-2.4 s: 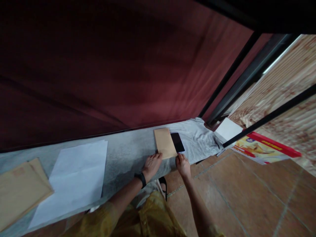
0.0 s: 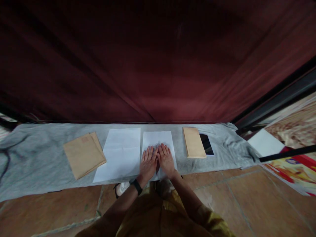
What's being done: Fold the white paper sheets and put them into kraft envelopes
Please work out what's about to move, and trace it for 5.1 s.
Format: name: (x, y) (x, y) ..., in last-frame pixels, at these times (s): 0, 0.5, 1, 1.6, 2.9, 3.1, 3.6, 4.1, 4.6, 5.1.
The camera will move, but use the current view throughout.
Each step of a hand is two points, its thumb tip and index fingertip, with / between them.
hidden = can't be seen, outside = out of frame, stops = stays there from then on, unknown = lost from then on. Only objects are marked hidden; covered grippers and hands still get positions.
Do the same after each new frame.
white paper sheet: (159, 152) (159, 154) (158, 154) (159, 153) (159, 154) (160, 156) (168, 122) (165, 159) stops
left hand: (156, 159)/(156, 150) (155, 163)/(150, 153) (156, 147)/(156, 140) (158, 152)/(157, 144) unknown
right hand: (159, 155)/(159, 147) (167, 156)/(170, 147) (160, 147)/(160, 141) (162, 145)/(164, 138) (172, 140)/(171, 139) (171, 138)/(171, 140) (193, 120)/(192, 120) (184, 173)/(176, 168) (175, 185)/(171, 173) (179, 180)/(173, 174)

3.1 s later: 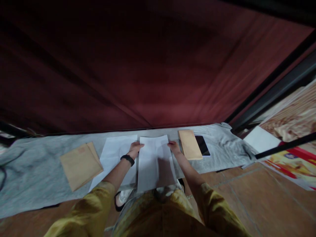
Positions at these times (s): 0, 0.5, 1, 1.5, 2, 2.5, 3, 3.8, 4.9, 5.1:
white paper sheet: (156, 161) (159, 127) (160, 163) (160, 164) (160, 164) (159, 156) (159, 153) stops
left hand: (146, 141)/(142, 144) (142, 124)/(139, 121) (135, 183)/(147, 179) (137, 188)/(153, 179) (144, 190)/(153, 184) (145, 158)/(144, 163) (146, 151)/(145, 155) (146, 147)/(144, 149) stops
right hand: (167, 142)/(167, 144) (182, 123)/(182, 123) (180, 176)/(172, 172) (173, 190)/(168, 178) (176, 184)/(170, 178) (176, 158)/(175, 162) (174, 154)/(173, 156) (173, 151)/(175, 152) stops

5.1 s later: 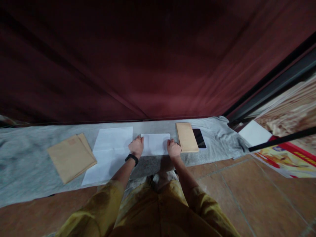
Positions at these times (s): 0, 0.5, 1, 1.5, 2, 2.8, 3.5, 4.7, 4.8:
white paper sheet: (156, 144) (155, 144) (155, 144) (155, 144) (155, 143) (156, 144) (160, 149) stops
left hand: (143, 138)/(140, 139) (154, 152)/(155, 144) (154, 153)/(154, 145) (153, 153)/(153, 145) (151, 154)/(147, 145) (152, 154)/(149, 146) (158, 168)/(159, 157) stops
right hand: (170, 141)/(172, 143) (170, 141)/(172, 143) (162, 144)/(164, 140) (157, 147)/(158, 140) (155, 145)/(156, 137) (163, 136)/(161, 134) (170, 156)/(167, 154) (164, 154)/(163, 146) (166, 159)/(167, 151)

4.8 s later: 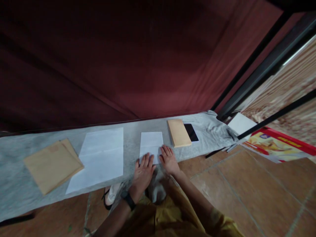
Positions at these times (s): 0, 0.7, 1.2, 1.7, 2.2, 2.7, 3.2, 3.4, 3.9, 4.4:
left hand: (154, 165)/(154, 157) (143, 159)/(143, 151) (141, 157)/(142, 150) (147, 163)/(139, 153) (149, 166)/(151, 157) (146, 162)/(152, 155) (143, 162)/(148, 160) (143, 164)/(147, 162) (138, 157)/(139, 159) (138, 147)/(138, 150)
right hand: (160, 156)/(160, 148) (158, 154)/(157, 146) (152, 160)/(150, 153) (153, 162)/(151, 152) (155, 163)/(154, 153) (155, 162)/(154, 154) (160, 158)/(154, 154) (161, 158)/(156, 157) (161, 153)/(160, 156) (161, 146)/(160, 148)

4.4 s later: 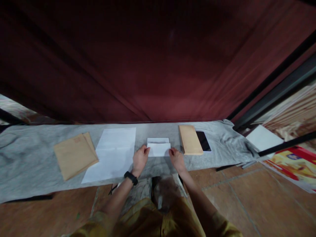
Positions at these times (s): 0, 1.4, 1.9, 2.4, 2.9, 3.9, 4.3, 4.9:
right hand: (170, 151)/(169, 152) (169, 146)/(170, 149) (169, 145)/(170, 147) stops

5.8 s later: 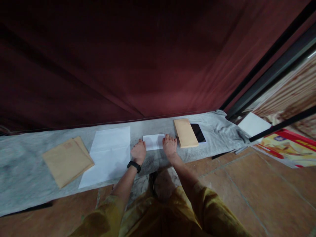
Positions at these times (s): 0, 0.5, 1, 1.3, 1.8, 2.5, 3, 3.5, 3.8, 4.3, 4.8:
white paper sheet: (154, 142) (154, 142) (154, 142) (154, 141) (154, 143) (155, 143) (154, 142) (153, 142) (153, 142) (154, 141) (156, 136)
left hand: (143, 143)/(141, 143) (143, 143)/(141, 143) (144, 143)/(141, 143) (151, 147)/(150, 143) (153, 153)/(150, 145) (152, 156)/(150, 146) (154, 148)/(152, 140) (152, 146)/(146, 138) (154, 151)/(152, 142) (153, 150)/(157, 144) (152, 142)/(154, 140)
right hand: (165, 139)/(166, 138) (149, 147)/(151, 141) (151, 146)/(154, 139) (152, 147)/(154, 139) (156, 148)/(157, 140) (151, 146)/(150, 140) (158, 145)/(160, 137) (158, 145)/(160, 137) (159, 143)/(160, 136) (169, 151)/(165, 143) (170, 148)/(166, 146)

